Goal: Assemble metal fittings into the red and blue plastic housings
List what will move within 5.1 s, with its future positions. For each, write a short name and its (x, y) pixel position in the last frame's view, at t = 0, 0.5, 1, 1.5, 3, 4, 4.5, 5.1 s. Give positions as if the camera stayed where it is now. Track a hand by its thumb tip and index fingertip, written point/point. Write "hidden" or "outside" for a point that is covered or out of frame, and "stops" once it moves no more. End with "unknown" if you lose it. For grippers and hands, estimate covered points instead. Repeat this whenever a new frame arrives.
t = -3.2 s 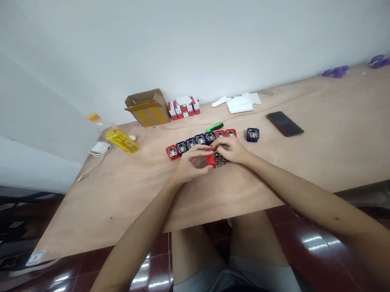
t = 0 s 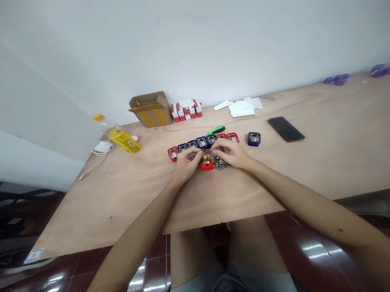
right hand: (212, 151)/(211, 152) (210, 153)/(207, 153) (210, 152)/(208, 154) (222, 142)/(219, 147) (222, 153)/(220, 154) (223, 156)/(220, 155) (222, 155)/(220, 155) (214, 151)/(212, 153)

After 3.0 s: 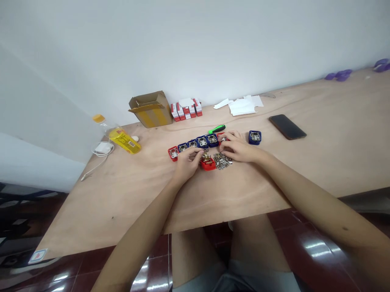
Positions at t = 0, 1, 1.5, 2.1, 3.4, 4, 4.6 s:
red plastic housing with metal fittings: (208, 163) (208, 164) (208, 164) (210, 167) (229, 139) (229, 143) (227, 145)
left hand: (204, 151)/(205, 153) (204, 151)/(205, 153) (204, 151)/(204, 153) (208, 153)/(208, 155) (210, 152)/(212, 151) (209, 152)/(214, 149) (210, 152)/(217, 150)
right hand: (223, 152)/(221, 153) (224, 155)/(221, 154) (223, 154)/(221, 154) (215, 150)/(212, 152) (229, 129)/(230, 127) (227, 132)/(227, 130) (224, 136)/(225, 134)

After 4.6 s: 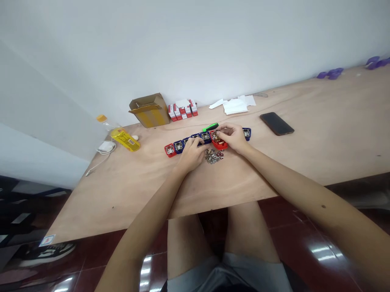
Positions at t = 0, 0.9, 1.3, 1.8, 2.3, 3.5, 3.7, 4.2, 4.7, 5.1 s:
red plastic housing with metal fittings: (219, 142) (217, 148) (216, 152) (215, 155) (211, 155) (200, 150) (201, 150) (202, 151) (205, 153) (206, 154)
left hand: (203, 149)/(210, 147) (205, 151)/(208, 151) (200, 146)/(201, 144) (207, 147)/(206, 145) (207, 145)/(207, 143) (198, 140)/(197, 138) (198, 141)/(197, 137) (200, 142)/(199, 139) (205, 145)/(204, 142) (206, 145)/(204, 143)
right hand: (216, 133)/(216, 131) (212, 138)/(213, 135) (210, 142)/(211, 139) (207, 147)/(207, 144) (206, 143)/(206, 141) (216, 150)/(217, 149) (218, 148)/(218, 150) (216, 147)/(215, 148) (208, 146)/(206, 146) (207, 148)/(205, 147)

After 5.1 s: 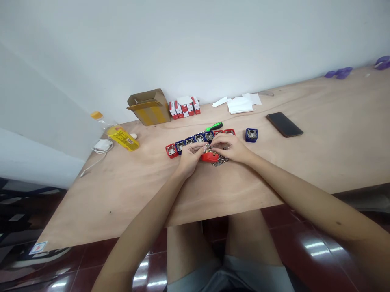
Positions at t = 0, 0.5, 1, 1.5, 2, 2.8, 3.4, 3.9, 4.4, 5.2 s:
red plastic housing with metal fittings: (210, 156) (210, 155) (210, 156) (209, 156) (209, 157) (204, 154) stops

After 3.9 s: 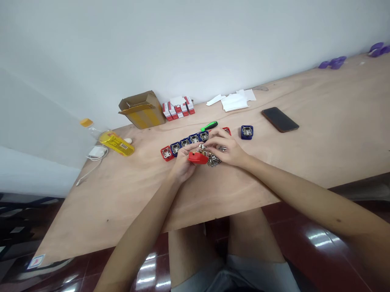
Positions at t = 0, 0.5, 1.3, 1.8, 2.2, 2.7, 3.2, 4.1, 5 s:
red plastic housing with metal fittings: (198, 157) (198, 157) (200, 156) (197, 152) (198, 153) (199, 153) (203, 155) (208, 161) (209, 160)
left hand: (203, 148)/(203, 140) (203, 147)/(202, 140) (203, 147)/(203, 142) (200, 145)/(196, 136) (200, 145)/(198, 137) (201, 146)/(199, 139) (205, 148)/(203, 144) (208, 149)/(206, 147) (207, 151)/(207, 148)
right hand: (208, 148)/(203, 148) (208, 147)/(204, 147) (208, 146)/(206, 146) (224, 143)/(221, 149) (221, 147)/(220, 149) (222, 149)/(220, 150) (216, 144)/(213, 145) (207, 151)/(205, 151) (208, 151)/(203, 152)

